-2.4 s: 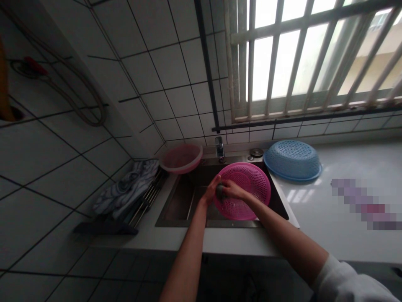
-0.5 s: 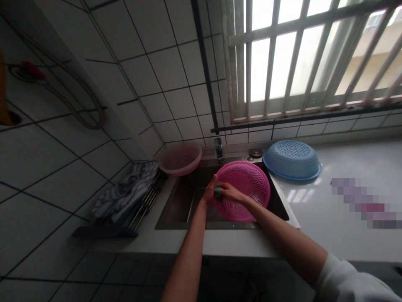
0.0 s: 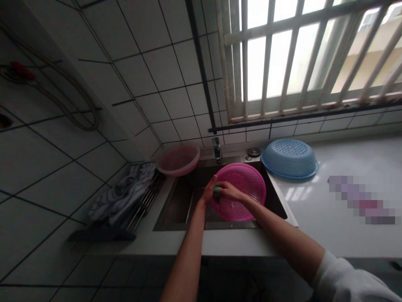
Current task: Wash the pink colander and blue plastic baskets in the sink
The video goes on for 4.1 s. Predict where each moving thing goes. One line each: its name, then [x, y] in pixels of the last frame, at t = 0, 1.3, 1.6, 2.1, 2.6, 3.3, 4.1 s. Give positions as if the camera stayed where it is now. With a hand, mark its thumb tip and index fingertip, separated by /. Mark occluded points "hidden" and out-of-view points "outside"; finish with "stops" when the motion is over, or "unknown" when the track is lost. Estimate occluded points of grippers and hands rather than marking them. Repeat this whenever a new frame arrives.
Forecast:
green scouring pad: [217, 193] [223, 184] [222, 184] [223, 182] [218, 194] [220, 186] [222, 185]
right hand: [219, 189]/[218, 190] [222, 184]/[221, 185] [223, 183]/[221, 183] [223, 182]/[221, 182] [220, 193]/[217, 193] [221, 187]/[218, 187] [221, 185]/[220, 185]

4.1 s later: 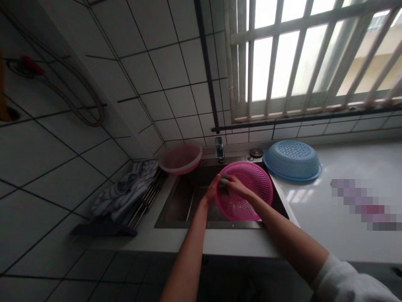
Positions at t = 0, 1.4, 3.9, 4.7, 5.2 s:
green scouring pad: [224, 184] [223, 185] [218, 193] [218, 193] [221, 186]

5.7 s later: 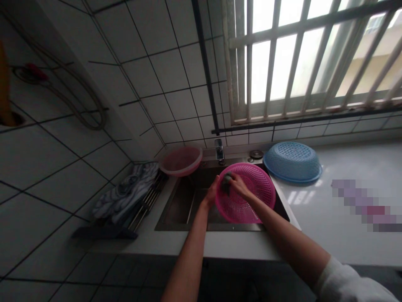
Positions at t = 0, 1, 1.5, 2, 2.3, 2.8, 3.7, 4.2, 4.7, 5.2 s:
green scouring pad: [227, 182] [224, 184] [219, 194] [220, 190] [219, 191] [218, 194] [223, 185] [227, 181] [218, 192] [220, 190]
right hand: [225, 183]/[223, 183] [224, 185]/[222, 186] [221, 193]/[219, 194] [222, 190]/[219, 191] [221, 191]/[219, 192] [220, 194]/[217, 195] [225, 185]/[222, 185] [225, 182]/[223, 182] [221, 190]/[219, 191] [221, 189]/[220, 190]

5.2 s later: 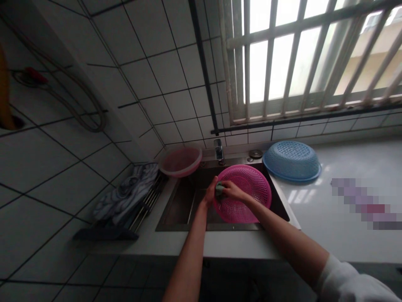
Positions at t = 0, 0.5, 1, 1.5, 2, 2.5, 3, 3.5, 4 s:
green scouring pad: [220, 190] [220, 194] [224, 184] [225, 182] [221, 190] [219, 194] [224, 185] [225, 184] [219, 193]

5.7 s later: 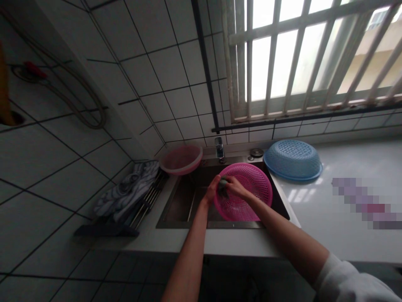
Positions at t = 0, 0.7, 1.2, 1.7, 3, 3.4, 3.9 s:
green scouring pad: [223, 185] [222, 187] [218, 196] [220, 193] [223, 185] [223, 185] [226, 181]
right hand: [223, 185]/[222, 185] [221, 188]/[220, 189] [220, 194]/[218, 194] [221, 190]/[219, 191] [223, 184]/[222, 185] [222, 184]/[221, 185] [224, 181]/[223, 181]

